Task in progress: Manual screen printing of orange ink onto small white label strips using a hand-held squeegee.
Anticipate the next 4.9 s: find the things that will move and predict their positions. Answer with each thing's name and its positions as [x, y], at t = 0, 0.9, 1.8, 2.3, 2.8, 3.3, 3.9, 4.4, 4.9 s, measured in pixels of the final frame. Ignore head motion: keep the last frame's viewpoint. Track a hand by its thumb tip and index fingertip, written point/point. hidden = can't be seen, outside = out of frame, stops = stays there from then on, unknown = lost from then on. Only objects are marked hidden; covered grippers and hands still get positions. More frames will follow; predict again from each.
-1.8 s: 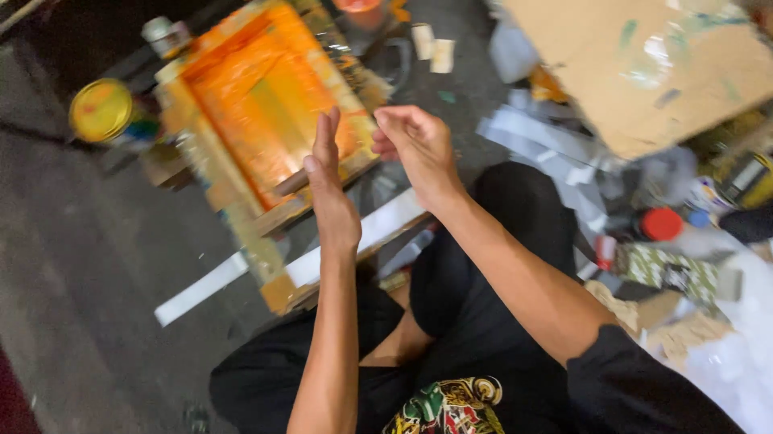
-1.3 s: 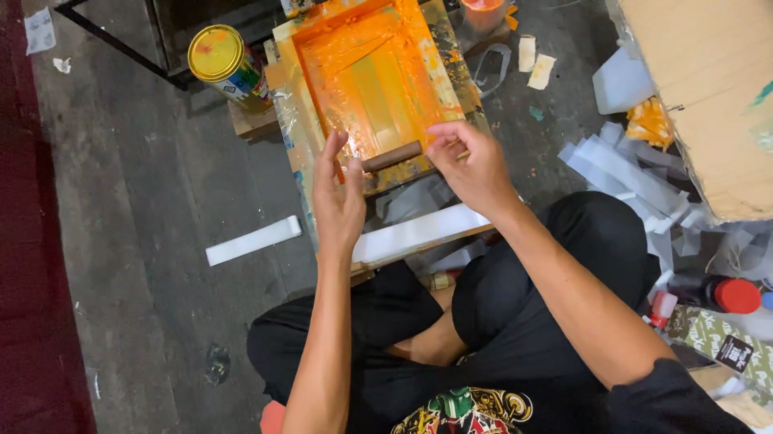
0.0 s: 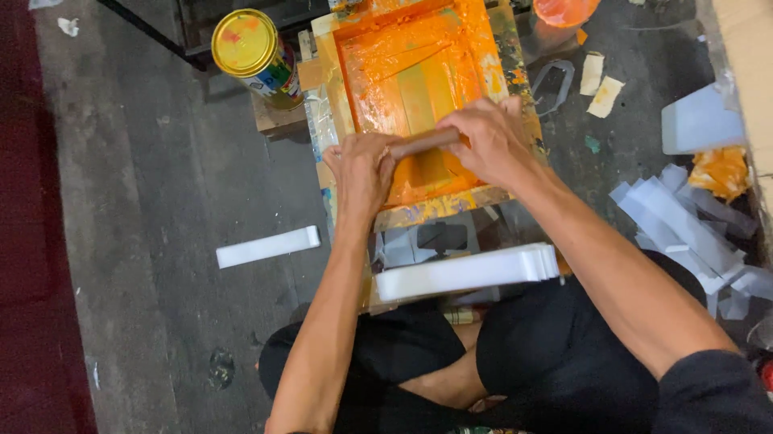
wooden-handled squeegee: [424, 142] [472, 222] [435, 191] [414, 67] [431, 158] [435, 193] [436, 192] [435, 195] [425, 138]
left hand: [393, 156]/[403, 144] [543, 264]/[547, 212] [409, 214]/[402, 186] [393, 80]/[392, 63] [405, 176]/[410, 160] [409, 209]/[409, 195] [411, 207]/[409, 197] [410, 210]/[408, 199] [396, 154]/[398, 143]
right hand: [449, 143]/[441, 132] [545, 226]/[545, 181] [460, 199]/[454, 173] [439, 70]/[432, 52] [456, 159]/[447, 148] [456, 197]/[455, 188] [454, 194]/[455, 186] [451, 197]/[453, 187] [440, 144]/[439, 130]

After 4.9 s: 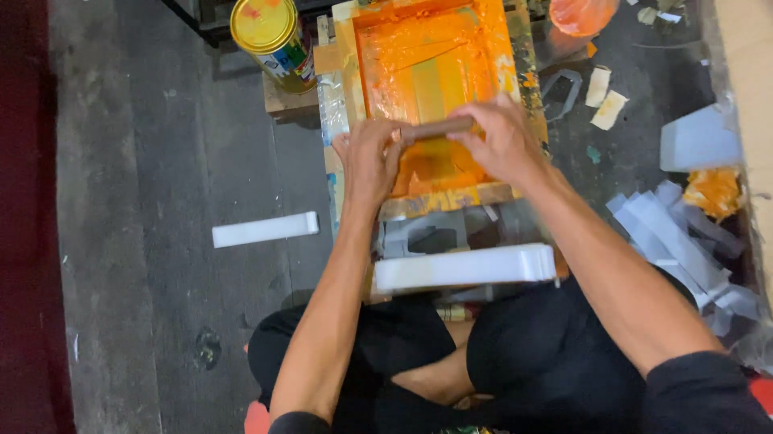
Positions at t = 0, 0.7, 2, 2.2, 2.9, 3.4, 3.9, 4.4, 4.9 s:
wooden-handled squeegee: [436, 128] [433, 109] [439, 186] [435, 141] [433, 81] [440, 181] [440, 183] [441, 186] [421, 50]
left hand: [405, 142]/[409, 132] [400, 118]/[407, 104] [407, 195]/[412, 181] [396, 152]/[404, 142] [399, 92]/[405, 76] [406, 193]/[413, 180] [408, 193]/[414, 184] [408, 195]/[413, 187] [387, 66]/[392, 41]
right hand: [451, 136]/[450, 122] [458, 116]/[449, 98] [464, 189]/[460, 180] [464, 144]/[458, 131] [459, 81]/[450, 74] [469, 185]/[462, 174] [465, 187]/[461, 178] [465, 186]/[460, 181] [455, 56]/[439, 34]

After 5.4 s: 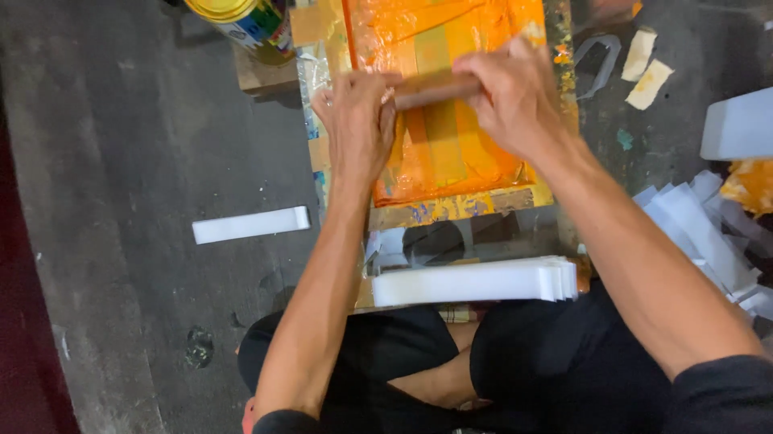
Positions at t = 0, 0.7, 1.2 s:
wooden-handled squeegee: [436, 92] [450, 205] [448, 207]
left hand: [391, 104]/[401, 80] [415, 220]/[417, 208] [415, 225]/[417, 212]
right hand: [464, 79]/[454, 73] [476, 214]/[477, 203] [468, 217]/[472, 201]

